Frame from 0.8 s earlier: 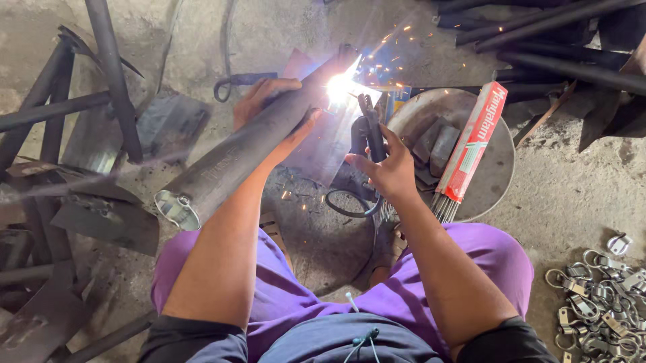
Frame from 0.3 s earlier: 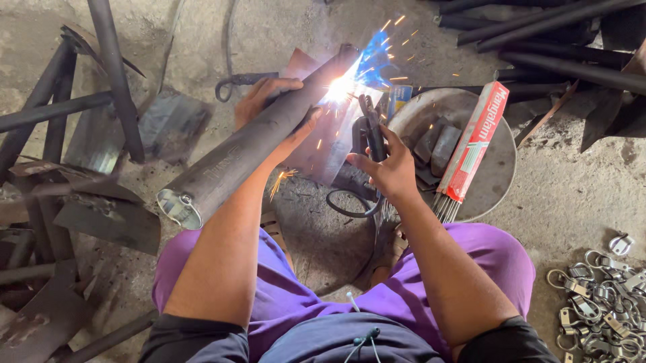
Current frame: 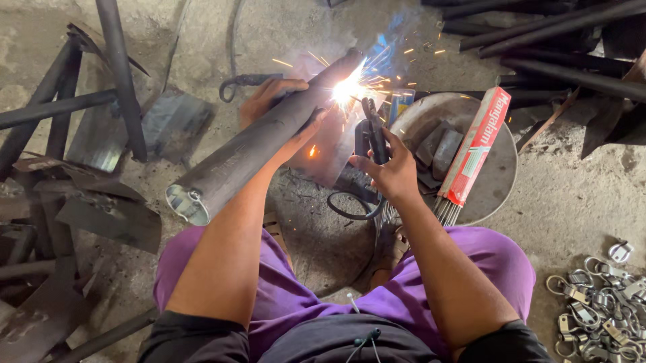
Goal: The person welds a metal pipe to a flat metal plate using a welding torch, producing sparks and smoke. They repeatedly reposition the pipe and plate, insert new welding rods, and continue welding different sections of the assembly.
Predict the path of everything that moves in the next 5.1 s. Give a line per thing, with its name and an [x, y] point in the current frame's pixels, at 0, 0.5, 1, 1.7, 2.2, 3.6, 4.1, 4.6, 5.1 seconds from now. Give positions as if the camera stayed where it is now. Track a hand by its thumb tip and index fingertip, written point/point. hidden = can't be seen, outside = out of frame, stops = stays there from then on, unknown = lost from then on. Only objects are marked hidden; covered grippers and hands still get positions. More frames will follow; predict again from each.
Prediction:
dark metal pipe with attached flat plate: [268, 135] [268, 135] [270, 135] [346, 109] [405, 124] [422, 124] stops
black welding electrode holder: [374, 136] [373, 136] [372, 137] [415, 128] [392, 154] [316, 150] stops
left hand: [322, 116]/[315, 94] [323, 118]/[313, 97] [323, 120]/[308, 95] [364, 100]/[365, 74] [391, 130]/[410, 87] [405, 129]/[400, 95] stops
right hand: [352, 161]/[374, 132] [352, 161]/[377, 131] [354, 162]/[379, 132] [414, 122]/[413, 112] [376, 157]/[383, 143] [321, 167]/[316, 142] [323, 170]/[320, 146] stops

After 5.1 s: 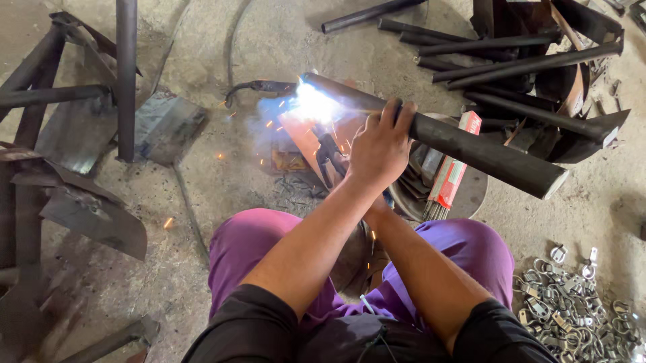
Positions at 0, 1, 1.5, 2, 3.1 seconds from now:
dark metal pipe with attached flat plate: [429, 132] [428, 131] [428, 132] [426, 131] [353, 106]
black welding electrode holder: [329, 151] [329, 151] [330, 153] [330, 154] [501, 240]
left hand: [409, 137]/[409, 104] [407, 136]/[408, 105] [408, 134]/[408, 104] [402, 133]/[407, 104] [357, 107]/[343, 100]
right hand: [331, 175]/[332, 150] [329, 177]/[333, 151] [329, 178]/[334, 152] [327, 177]/[334, 150] [539, 252]/[499, 230]

